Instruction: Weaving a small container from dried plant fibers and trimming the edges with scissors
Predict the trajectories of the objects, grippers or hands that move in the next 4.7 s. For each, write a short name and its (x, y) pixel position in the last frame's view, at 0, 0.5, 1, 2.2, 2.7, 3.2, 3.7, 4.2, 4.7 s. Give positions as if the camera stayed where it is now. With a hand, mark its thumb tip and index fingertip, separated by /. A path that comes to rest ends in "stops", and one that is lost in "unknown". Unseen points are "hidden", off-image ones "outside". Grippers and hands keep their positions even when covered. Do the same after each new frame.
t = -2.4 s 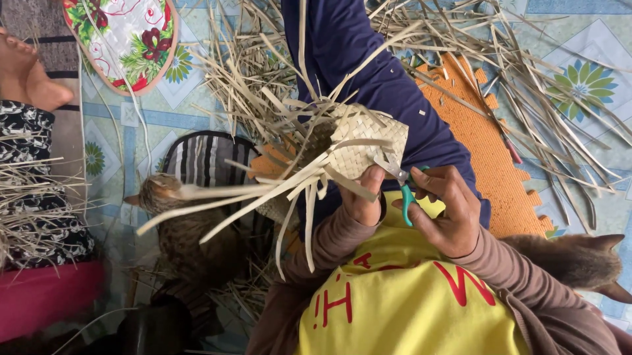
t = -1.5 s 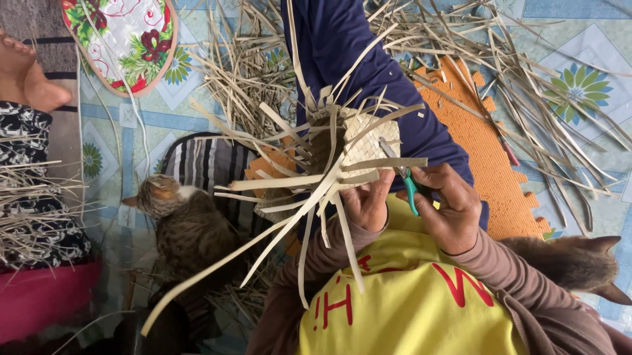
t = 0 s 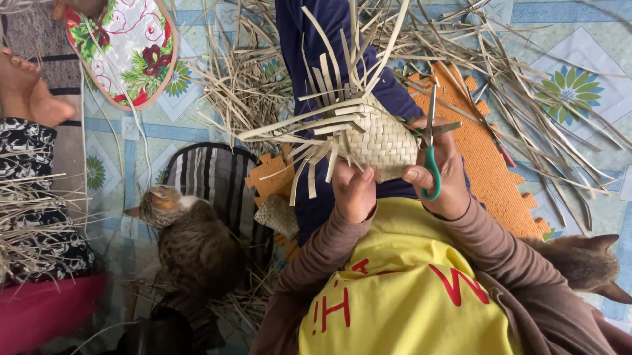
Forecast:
partly woven fiber container with loose strands: (376, 140) (369, 142) (362, 158) (371, 164) (371, 166) (374, 166) (375, 164) (374, 165) (358, 161)
green-handled scissors: (431, 146) (412, 165) (426, 161) (424, 176) (425, 175) (427, 175) (428, 174) (427, 175) (470, 146)
left hand: (378, 171)/(346, 131) (363, 170)/(357, 133) (341, 177)/(352, 130) (357, 191)/(376, 141) (334, 206)/(351, 157) (367, 201)/(382, 138) (372, 204)/(380, 135) (365, 200)/(380, 138) (332, 177)/(377, 132)
right hand: (396, 178)/(412, 131) (375, 197)/(406, 149) (416, 200)/(438, 158) (431, 172)/(435, 174) (433, 174)/(435, 173) (436, 171)/(439, 173) (438, 170)/(441, 173) (439, 170)/(443, 171) (444, 167)/(465, 137)

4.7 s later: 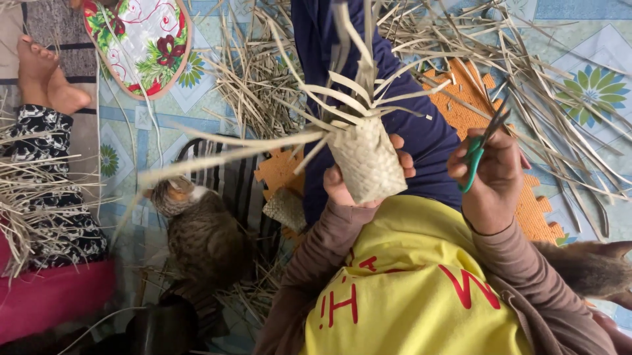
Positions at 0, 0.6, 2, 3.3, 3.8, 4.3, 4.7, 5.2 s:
partly woven fiber container with loose strands: (365, 158) (377, 154) (384, 168) (386, 169) (384, 164) (391, 144) (390, 140) (384, 146)
green-handled scissors: (480, 144) (430, 162) (442, 175) (441, 177) (500, 149) (435, 165) (452, 144) (443, 156)
left hand: (338, 174)/(384, 128) (352, 161)/(382, 133) (387, 202)/(406, 145) (386, 199)/(406, 145) (366, 188)/(399, 139) (381, 183)/(389, 158) (369, 165)/(371, 122) (378, 173)/(374, 138)
right hand: (453, 164)/(475, 135) (400, 191)/(427, 146) (448, 175)/(453, 172) (450, 174)/(455, 177) (464, 171)/(493, 139) (394, 187)/(433, 152) (419, 168)/(437, 126) (406, 187)/(432, 128)

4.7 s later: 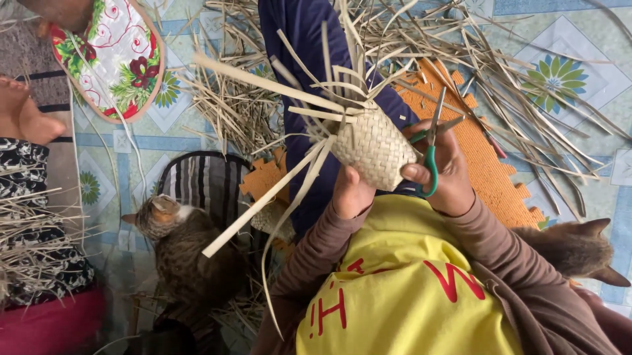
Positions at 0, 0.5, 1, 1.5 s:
partly woven fiber container with loose strands: (372, 145) (367, 151) (373, 146) (368, 159)
green-handled scissors: (432, 146) (423, 158) (423, 153) (405, 193)
left hand: (354, 171)/(354, 128) (364, 178)/(358, 144) (383, 178)/(350, 135) (359, 189)/(367, 130)
right hand: (402, 171)/(416, 130) (390, 190)/(411, 131) (393, 180)/(408, 132) (378, 199)/(385, 199)

